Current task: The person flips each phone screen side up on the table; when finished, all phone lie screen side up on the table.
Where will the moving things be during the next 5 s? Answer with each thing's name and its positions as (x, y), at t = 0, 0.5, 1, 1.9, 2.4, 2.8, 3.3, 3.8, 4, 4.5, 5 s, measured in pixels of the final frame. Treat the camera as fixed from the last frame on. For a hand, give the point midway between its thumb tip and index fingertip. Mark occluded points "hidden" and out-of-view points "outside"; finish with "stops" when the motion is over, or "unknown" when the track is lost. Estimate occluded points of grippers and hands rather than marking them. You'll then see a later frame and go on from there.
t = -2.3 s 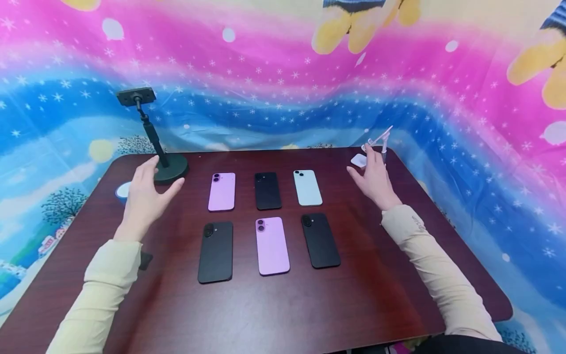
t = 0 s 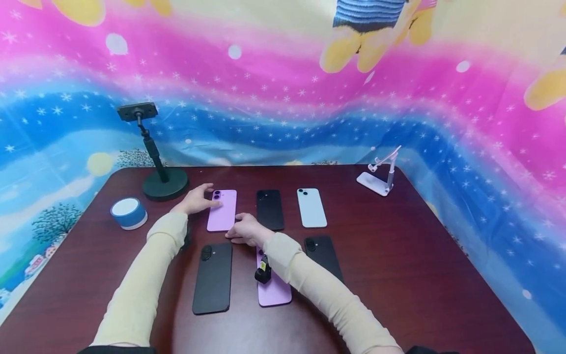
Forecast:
left hand: (212, 194) (215, 193) (213, 192) (208, 190) (209, 183) (206, 180) (214, 183) stops
right hand: (226, 225) (226, 226) (226, 226) (219, 221) (214, 224) (213, 226) (216, 224) (215, 225) (214, 224) (213, 210) (216, 200)

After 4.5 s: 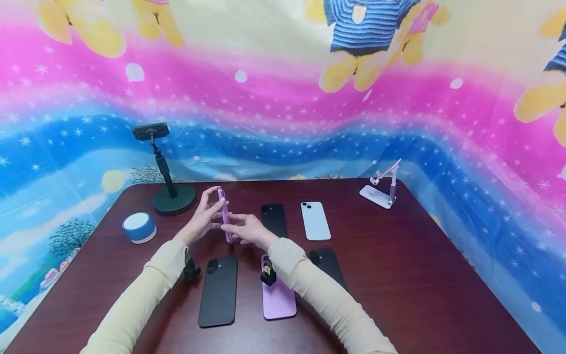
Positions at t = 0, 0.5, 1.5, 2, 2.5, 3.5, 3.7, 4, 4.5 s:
left hand: (217, 192) (219, 192) (209, 212) (209, 212) (211, 215) (212, 219) (213, 220) stops
right hand: (220, 221) (223, 211) (232, 211) (235, 217) (237, 226) stops

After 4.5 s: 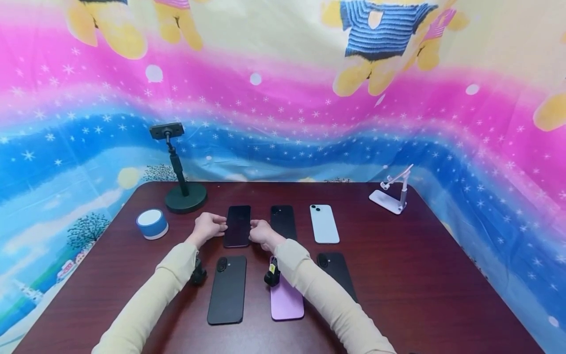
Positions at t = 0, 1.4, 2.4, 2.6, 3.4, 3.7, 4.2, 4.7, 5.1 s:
left hand: (222, 223) (219, 228) (219, 261) (219, 264) (219, 265) (218, 265) (218, 260) (224, 254) (225, 254)
right hand: (245, 228) (243, 231) (239, 309) (240, 315) (236, 311) (233, 312) (234, 314) (229, 304) (221, 306)

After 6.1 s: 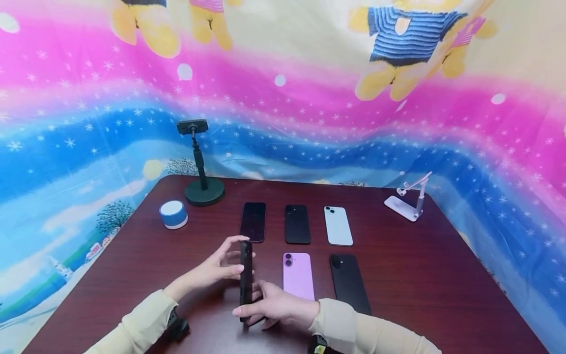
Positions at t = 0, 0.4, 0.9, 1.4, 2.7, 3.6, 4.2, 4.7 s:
left hand: (241, 253) (245, 251) (242, 245) (230, 250) (228, 260) stops
right hand: (236, 302) (242, 279) (244, 269) (244, 270) (253, 274) stops

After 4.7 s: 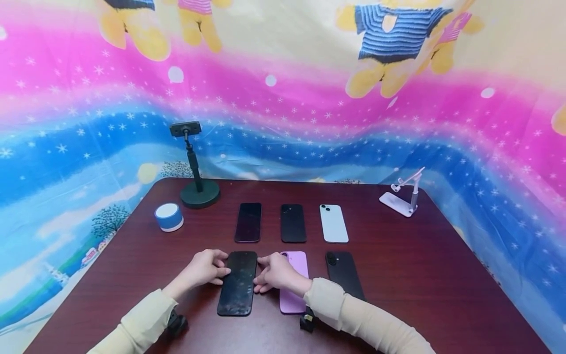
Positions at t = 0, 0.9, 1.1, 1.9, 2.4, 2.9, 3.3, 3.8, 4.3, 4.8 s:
pink phone: (296, 269) (296, 269) (296, 269) (301, 278) (301, 279) (299, 279) (297, 281) (297, 282) (299, 280) (293, 284)
left hand: (224, 264) (280, 259) (282, 260) (282, 261) (278, 261) (276, 259) (277, 257) (276, 256) (279, 254) (282, 252)
right hand: (251, 270) (302, 285) (303, 292) (304, 301) (303, 304) (303, 303) (296, 307) (290, 303) (292, 303) (285, 307)

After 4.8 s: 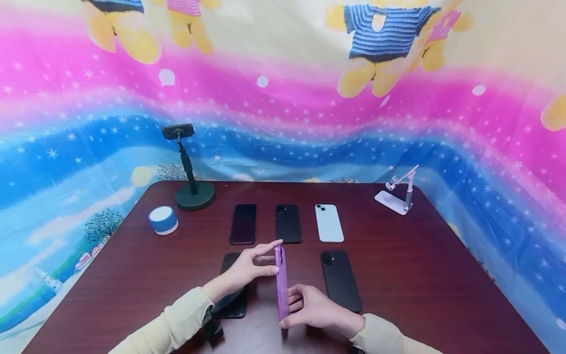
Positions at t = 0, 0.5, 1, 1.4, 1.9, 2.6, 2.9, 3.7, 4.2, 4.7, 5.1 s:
left hand: (276, 253) (276, 257) (278, 257) (279, 256) (272, 253) (265, 254) (265, 258) (266, 268) (269, 272) (270, 274) (274, 269)
right hand: (279, 308) (276, 307) (277, 283) (279, 274) (286, 276) (292, 274) (292, 274) (295, 275) (296, 277) (296, 277) (301, 276)

